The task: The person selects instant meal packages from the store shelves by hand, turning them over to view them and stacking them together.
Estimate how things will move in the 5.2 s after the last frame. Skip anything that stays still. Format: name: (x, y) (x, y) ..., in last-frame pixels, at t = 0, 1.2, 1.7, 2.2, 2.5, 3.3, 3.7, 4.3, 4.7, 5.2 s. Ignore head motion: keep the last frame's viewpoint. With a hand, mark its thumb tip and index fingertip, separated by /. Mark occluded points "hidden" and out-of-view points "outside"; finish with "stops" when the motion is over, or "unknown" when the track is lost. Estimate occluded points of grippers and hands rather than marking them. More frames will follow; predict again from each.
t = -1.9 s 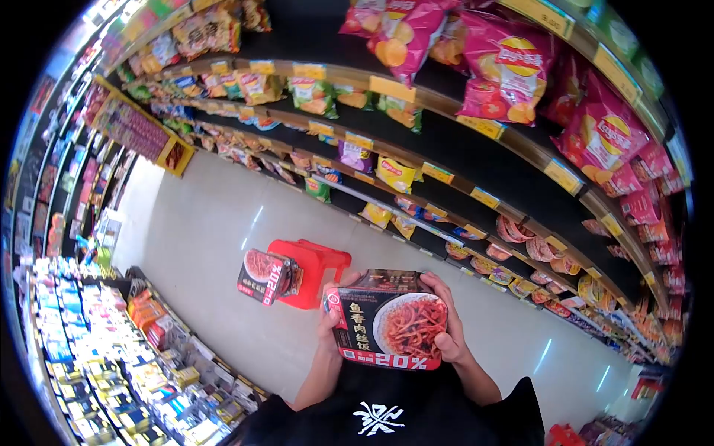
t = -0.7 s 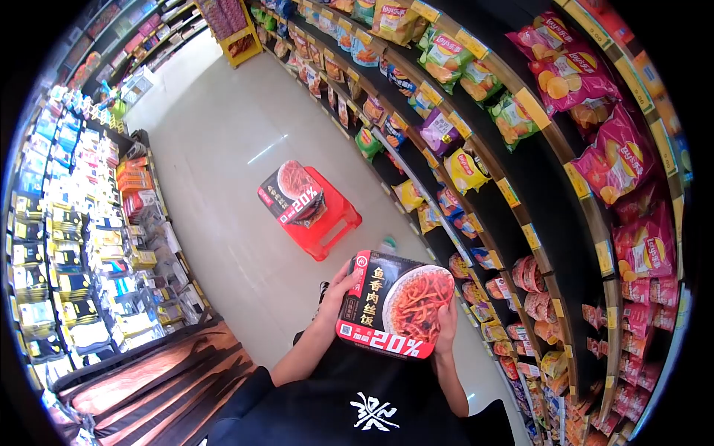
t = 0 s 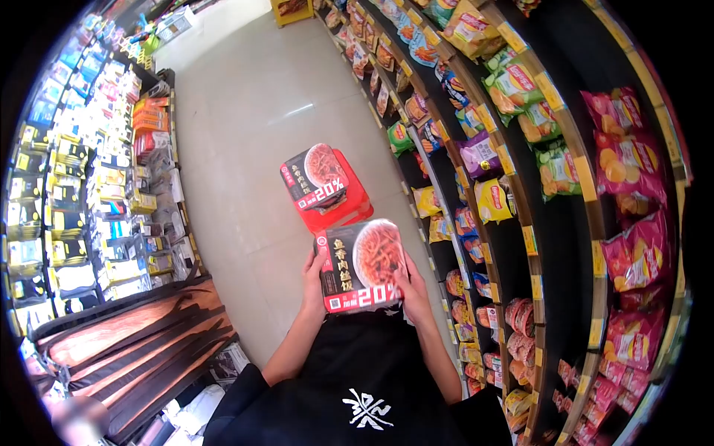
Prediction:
red and black shredded pork rice box: (360, 265) (315, 177) (310, 179) (314, 168) stops
left hand: (325, 251)/(329, 241) (287, 174)/(290, 173) (294, 198)/(293, 198) (311, 197)/(302, 196) (319, 201)/(312, 199) (304, 197)/(297, 196) (299, 196)/(297, 195) (298, 198)/(301, 199) (299, 198)/(299, 199) (303, 196)/(288, 197)
right hand: (396, 271)/(400, 249) (345, 179)/(345, 159) (338, 161)/(337, 137) (331, 146)/(328, 122) (320, 140)/(320, 120) (336, 170)/(334, 150) (336, 174)/(336, 153) (340, 173)/(337, 158) (339, 171)/(337, 158) (347, 176)/(349, 166)

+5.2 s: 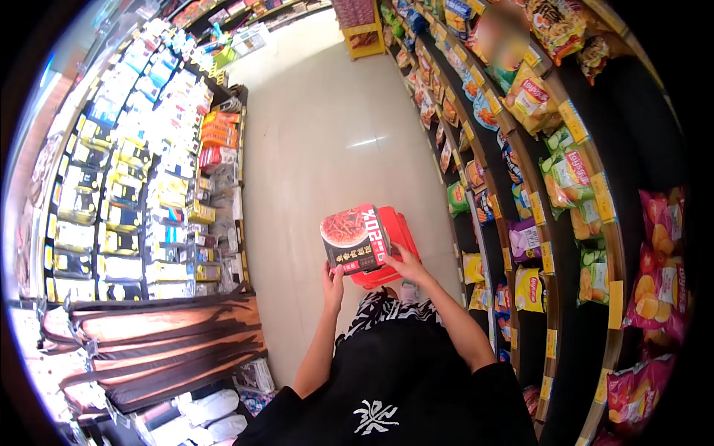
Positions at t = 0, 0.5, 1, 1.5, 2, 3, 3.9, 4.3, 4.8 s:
left hand: (341, 266)/(329, 261) (349, 267)/(330, 247) (361, 301)/(356, 273) (375, 352)/(385, 325) (408, 384)/(421, 368) outside outside outside outside/(503, 442)
right hand: (384, 257)/(390, 243) (402, 273)/(402, 270) (408, 327)/(404, 323) (392, 376)/(389, 372) (424, 407)/(424, 401) outside outside outside outside

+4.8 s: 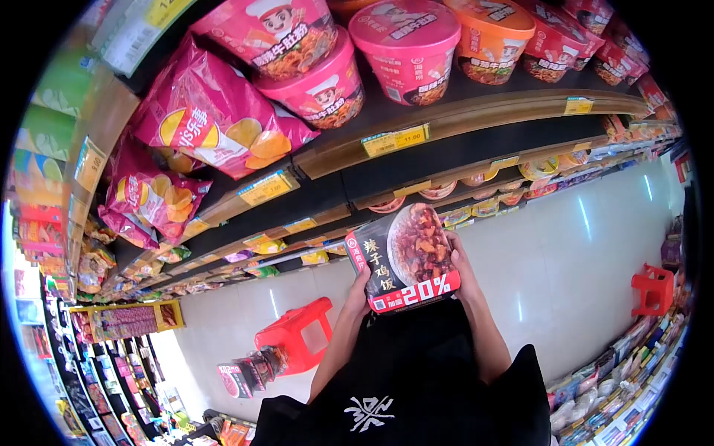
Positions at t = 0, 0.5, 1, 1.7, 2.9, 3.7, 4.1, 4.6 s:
red and black spicy chicken rice box: (403, 259) (366, 271) (326, 310) (273, 334) (272, 355) (220, 383) (219, 392) (225, 387)
left hand: (362, 263)/(376, 259) (330, 283)/(346, 274) (307, 329)/(318, 316) (270, 356)/(280, 341) (257, 378)/(277, 359) (230, 403)/(237, 389) (227, 404)/(231, 396) (230, 398)/(235, 394)
right hand: (454, 252)/(438, 234) (403, 257)/(393, 241) (340, 305)/(335, 280) (283, 333)/(275, 308) (241, 323)/(250, 323) (218, 389)/(212, 372) (211, 386)/(209, 376) (222, 382)/(217, 369)

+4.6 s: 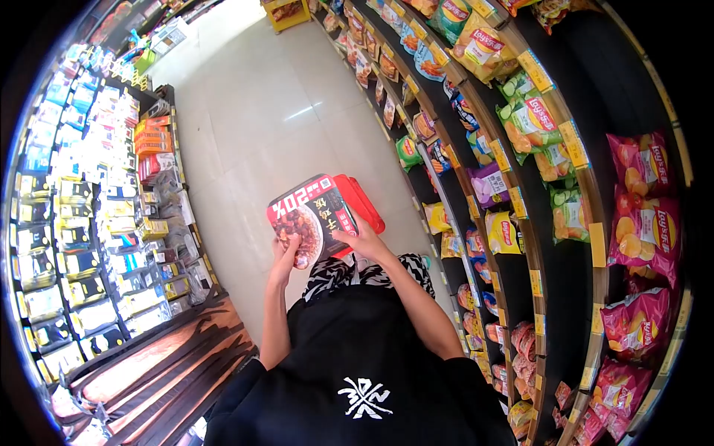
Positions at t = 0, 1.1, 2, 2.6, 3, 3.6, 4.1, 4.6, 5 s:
left hand: (294, 235)/(293, 227) (293, 230)/(298, 221) (288, 230)/(293, 222) (292, 233)/(295, 225) (292, 235)/(289, 226) (286, 238)/(277, 227) (287, 239)/(268, 227) (282, 233)/(266, 226) (273, 234)/(271, 227)
right hand: (335, 234)/(342, 203) (347, 234)/(353, 219) (346, 237)/(350, 224) (347, 239)/(348, 229) (348, 240)/(356, 220) (354, 237)/(361, 219) (376, 244)/(376, 235) (397, 250)/(393, 245) (403, 247)/(400, 243)

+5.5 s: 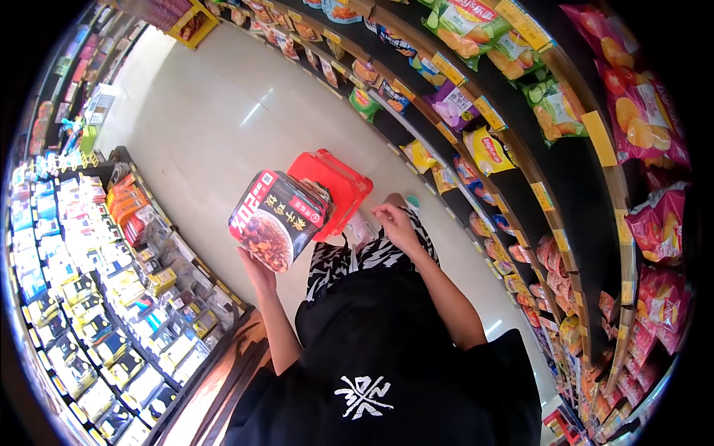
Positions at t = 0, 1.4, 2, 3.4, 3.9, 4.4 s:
red and black shredded pork rice box: hidden (296, 232) (295, 221) (271, 227) (269, 230) (246, 214)
red and black spicy chicken rice box: (276, 221) (276, 221) (276, 224) (293, 264) (299, 279) (285, 271)
stack of instant rice boxes: hidden (290, 206) (287, 205) (266, 209) stops
left hand: (238, 248)/(250, 233) (260, 243)/(266, 230) (260, 219)/(266, 208) (250, 280)/(255, 269) (248, 285)/(253, 275) (247, 290)/(252, 280)
right hand: (377, 214)/(374, 214) (311, 172)/(317, 181) (291, 177)/(295, 187) (272, 181)/(278, 188) (278, 184)/(282, 188) (264, 158)/(272, 157)

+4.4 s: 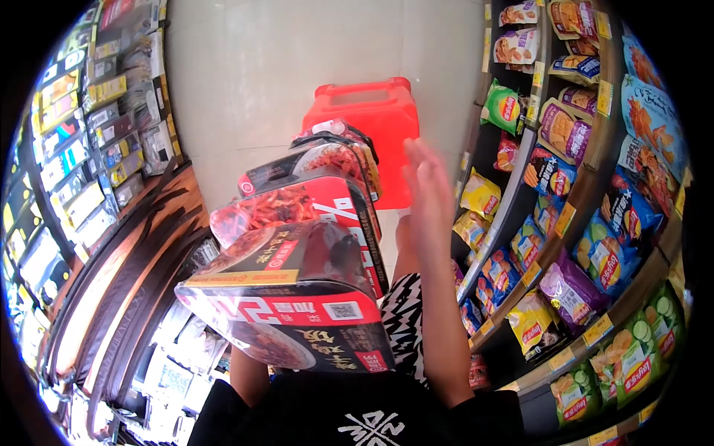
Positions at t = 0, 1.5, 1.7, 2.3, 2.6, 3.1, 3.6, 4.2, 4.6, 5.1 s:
red and black shredded pork rice box: (292, 214) (470, 252) (453, 218) (426, 197) (418, 192) (414, 188) (419, 190) (420, 190) (423, 184) (421, 183)
red and black spicy chicken rice box: (290, 307) (448, 299) (435, 254) (397, 231) (388, 227) (380, 223) (383, 223) (381, 217) (387, 210) (385, 207)
left hand: (217, 297)/(231, 284) (423, 333)/(421, 309) (430, 266)/(421, 235) (387, 227)/(378, 206) (374, 231)/(366, 212) (360, 227)/(358, 213) (357, 227)/(352, 212) (361, 229)/(365, 212) (365, 222)/(365, 205) (341, 231)/(339, 214)
right hand: (423, 165)/(417, 143) (503, 328)/(495, 278) (463, 280)/(460, 262) (432, 244)/(443, 222) (422, 241)/(434, 219) (412, 240)/(432, 213) (425, 242)/(439, 214) (425, 240)/(431, 217) (428, 237)/(435, 214) (427, 240)/(438, 216)

